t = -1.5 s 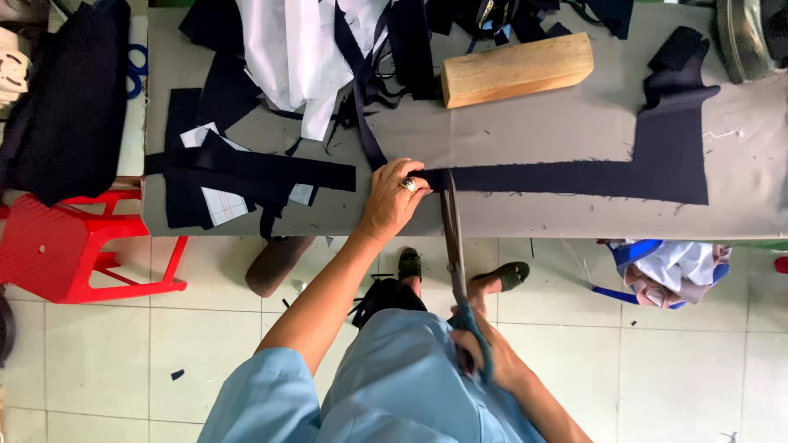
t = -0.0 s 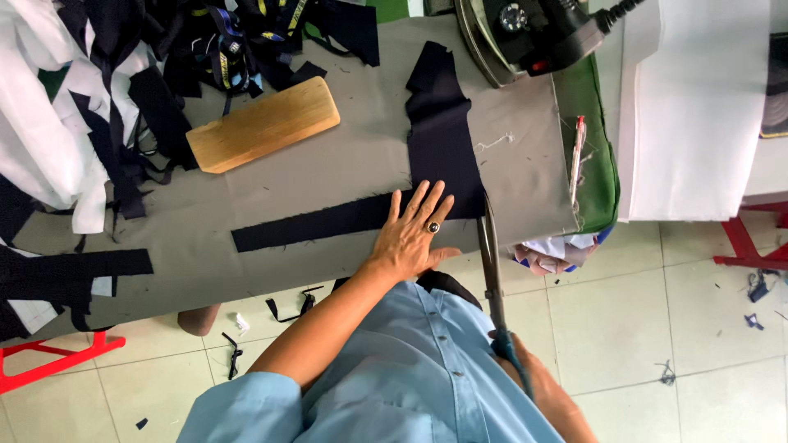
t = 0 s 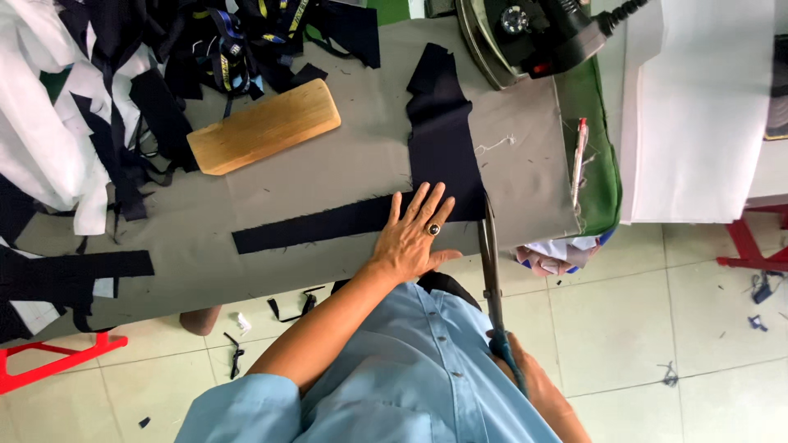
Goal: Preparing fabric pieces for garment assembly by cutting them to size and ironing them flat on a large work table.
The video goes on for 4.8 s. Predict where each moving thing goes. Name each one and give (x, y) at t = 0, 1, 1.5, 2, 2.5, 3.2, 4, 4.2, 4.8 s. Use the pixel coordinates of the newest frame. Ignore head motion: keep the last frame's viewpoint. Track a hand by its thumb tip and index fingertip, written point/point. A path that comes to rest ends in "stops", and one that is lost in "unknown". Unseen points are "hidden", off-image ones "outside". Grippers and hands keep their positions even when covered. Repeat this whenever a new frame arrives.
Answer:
large tailor's shears with blue handles: (494, 299) (539, 263) (578, 194) (567, 191) (545, 200) (546, 199) (512, 207) (492, 213) (470, 214)
long navy fabric strip: (363, 218) (363, 218) (363, 218) (363, 218) (346, 225) stops
left hand: (459, 256)/(452, 198) (439, 238)/(426, 208) (465, 234)/(464, 234) (476, 219)/(478, 218) (477, 220)/(479, 218) (480, 218)/(482, 216) (483, 222)/(484, 221) (485, 222)/(485, 221) (490, 232)/(488, 231)
right hand: (485, 351)/(490, 331) (562, 323)/(551, 307) (647, 210)/(609, 188) (639, 202)/(606, 193) (616, 208)/(572, 198) (616, 208)/(585, 196) (578, 209)/(572, 210) (558, 225)/(549, 222) (525, 219)/(520, 216)

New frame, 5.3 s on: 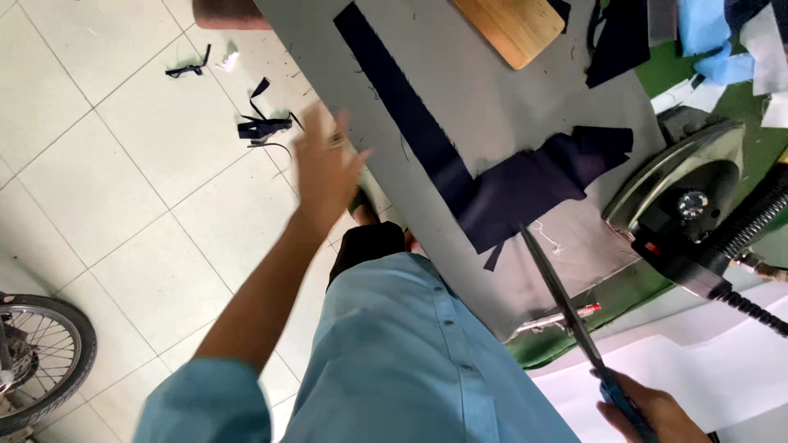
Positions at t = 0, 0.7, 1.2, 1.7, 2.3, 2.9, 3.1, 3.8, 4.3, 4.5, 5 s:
large tailor's shears with blue handles: (579, 330) (557, 335) (543, 309) (537, 301) (521, 273) (493, 224) (490, 223) (473, 193) (459, 170) (449, 158) (435, 134)
thin navy fabric trimming: (355, 183) (305, 160) stops
left hand: (366, 149)/(337, 112) (453, 201)/(429, 143) (475, 236)/(438, 168) (476, 238)/(435, 168) (474, 238)/(433, 167) (472, 239)/(431, 167) (471, 240)/(432, 168) (382, 92)/(340, 22) (382, 87)/(345, 15) (380, 85)/(344, 16) (377, 82)/(344, 16)
right hand: (610, 381)/(588, 368) (575, 404)/(562, 378) (560, 373)/(558, 348) (554, 363)/(554, 346) (537, 337)/(541, 334) (508, 288)/(507, 272) (510, 287)/(501, 278) (481, 258)/(489, 241) (464, 227)/(476, 219) (458, 215)/(468, 206) (445, 189)/(449, 178)

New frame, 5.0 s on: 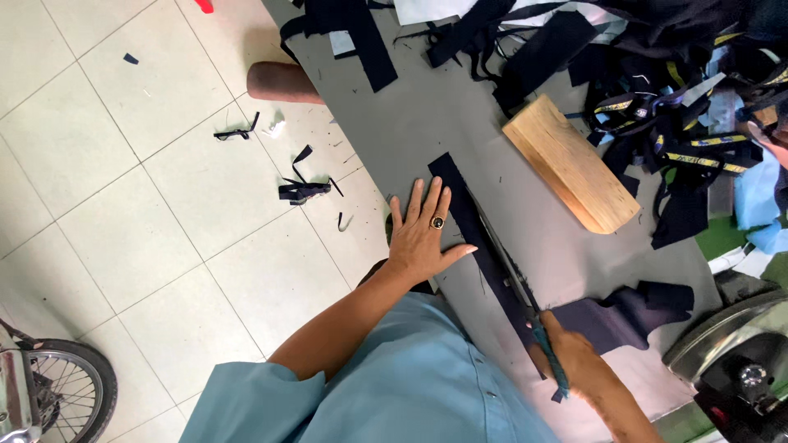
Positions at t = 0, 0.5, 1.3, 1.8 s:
large tailor's shears with blue handles: (517, 285) (509, 266) (563, 231) (556, 228)
long navy fabric strip: (488, 262) (488, 262) (510, 289) (444, 226)
left hand: (473, 247)/(446, 188) (470, 247)/(444, 188) (463, 221)/(460, 205) (390, 139)/(379, 111)
right hand: (532, 348)/(532, 332) (517, 322)/(522, 309) (551, 295)/(579, 238) (489, 316)/(497, 314)

